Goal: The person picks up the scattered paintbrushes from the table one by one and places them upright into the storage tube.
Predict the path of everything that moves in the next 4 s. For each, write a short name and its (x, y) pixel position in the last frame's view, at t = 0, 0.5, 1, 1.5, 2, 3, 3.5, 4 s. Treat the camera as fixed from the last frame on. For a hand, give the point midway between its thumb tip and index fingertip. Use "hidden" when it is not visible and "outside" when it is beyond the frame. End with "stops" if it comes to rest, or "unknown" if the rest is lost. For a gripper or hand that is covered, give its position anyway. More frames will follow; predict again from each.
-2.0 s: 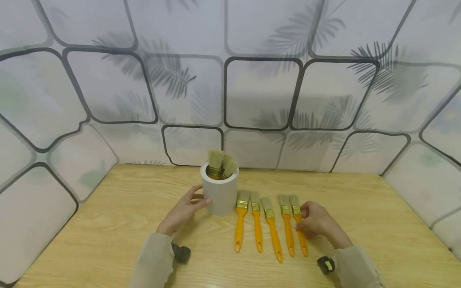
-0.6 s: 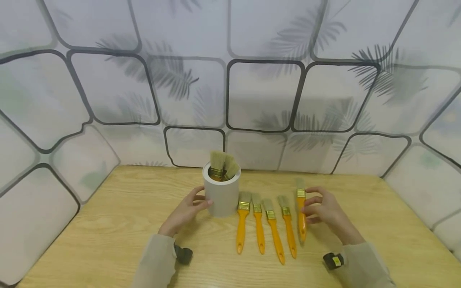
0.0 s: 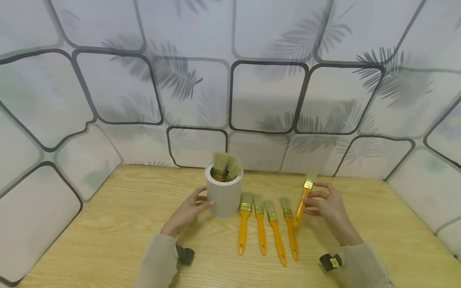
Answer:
orange-handled paintbrush: (304, 198) (304, 186) (300, 178) (295, 169) (283, 161) (256, 158) (226, 170) hidden
right hand: (308, 192) (308, 183) (305, 176) (298, 169) (287, 161) (256, 159) (234, 166) (257, 168)

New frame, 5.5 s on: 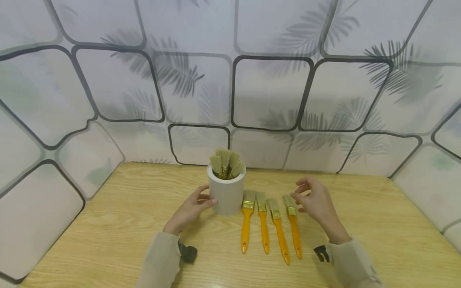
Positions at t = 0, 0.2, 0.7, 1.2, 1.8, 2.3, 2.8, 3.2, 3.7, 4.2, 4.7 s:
orange-handled paintbrush: (294, 226) (294, 226) (294, 226) (294, 227) (294, 226) (292, 223) (291, 212) (291, 202) (292, 188) (296, 175) (299, 166)
right hand: (294, 190) (294, 195) (294, 205) (294, 215) (292, 219) (290, 213) (292, 202) (294, 192) (298, 179) (301, 170) (303, 164)

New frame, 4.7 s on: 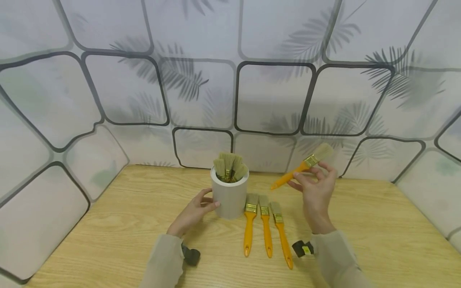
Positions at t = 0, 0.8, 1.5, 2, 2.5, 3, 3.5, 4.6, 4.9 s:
orange-handled paintbrush: (302, 167) (286, 159) (259, 155) (230, 170) hidden hidden hidden hidden hidden
right hand: (305, 167) (288, 159) (260, 156) (240, 165) (266, 167) (284, 176) (289, 183) (285, 211) (282, 218)

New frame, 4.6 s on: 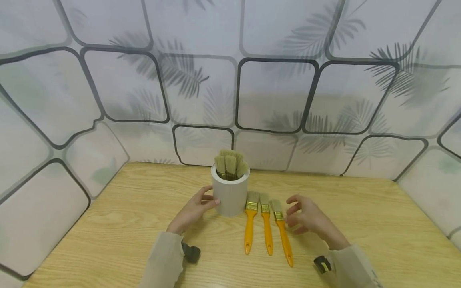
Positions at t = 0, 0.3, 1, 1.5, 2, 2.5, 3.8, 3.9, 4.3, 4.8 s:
orange-handled paintbrush: (282, 231) (282, 231) (284, 233) (283, 229) (282, 221) (283, 205) (287, 179) (286, 176) (289, 166) (276, 160)
right hand: (285, 210) (282, 217) (281, 224) (280, 220) (282, 210) (285, 194) (293, 175) (293, 173) (293, 165) (282, 159)

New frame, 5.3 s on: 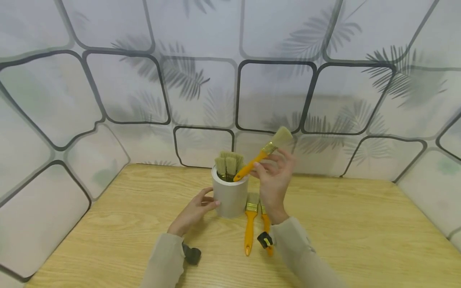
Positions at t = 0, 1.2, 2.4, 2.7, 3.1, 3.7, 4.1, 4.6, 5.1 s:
orange-handled paintbrush: (267, 225) (267, 225) (267, 225) (267, 225) (267, 224) (268, 226) (270, 223) (270, 216) (270, 206)
right hand: (264, 156) (264, 165) (274, 199) (272, 206) (268, 212) (267, 217) (267, 215) (270, 206) (272, 196)

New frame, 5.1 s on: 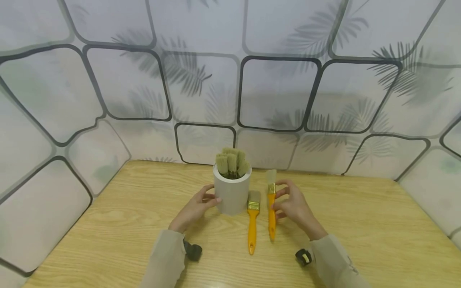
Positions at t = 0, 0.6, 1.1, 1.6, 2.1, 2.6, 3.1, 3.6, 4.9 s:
orange-handled paintbrush: (272, 205) (271, 193) (273, 181) (277, 171) (278, 159) (259, 149) hidden hidden hidden
right hand: (273, 194) (274, 184) (278, 176) (281, 170) (281, 160) (260, 152) (246, 162) (268, 179) (259, 203)

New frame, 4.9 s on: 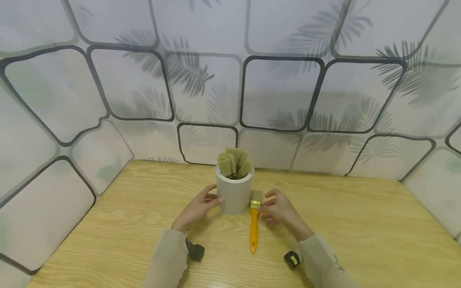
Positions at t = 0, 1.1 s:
wide orange-handled paintbrush: (255, 222) (261, 205)
right hand: (261, 203) (266, 191)

